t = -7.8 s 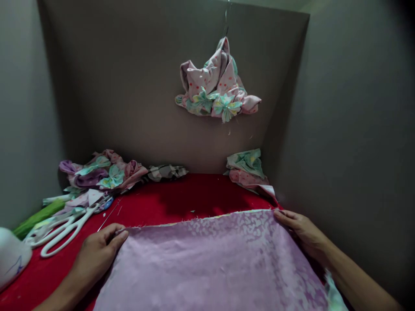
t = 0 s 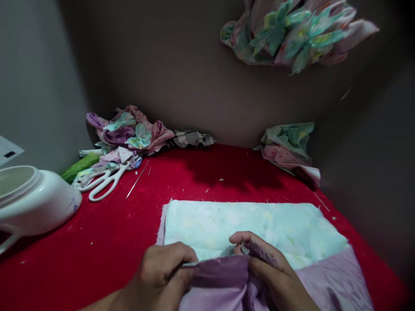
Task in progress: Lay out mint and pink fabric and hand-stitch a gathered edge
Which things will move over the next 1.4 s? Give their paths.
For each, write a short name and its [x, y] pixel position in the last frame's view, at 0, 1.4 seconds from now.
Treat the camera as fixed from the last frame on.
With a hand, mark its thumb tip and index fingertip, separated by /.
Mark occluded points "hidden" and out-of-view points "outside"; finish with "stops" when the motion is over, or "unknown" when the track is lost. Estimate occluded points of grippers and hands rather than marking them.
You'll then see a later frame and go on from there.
lilac-pink satin fabric: [224, 287] [213, 273]
left hand: [197, 266]/[196, 287] [199, 271]/[196, 274]
right hand: [240, 259]/[235, 246] [216, 251]/[217, 253]

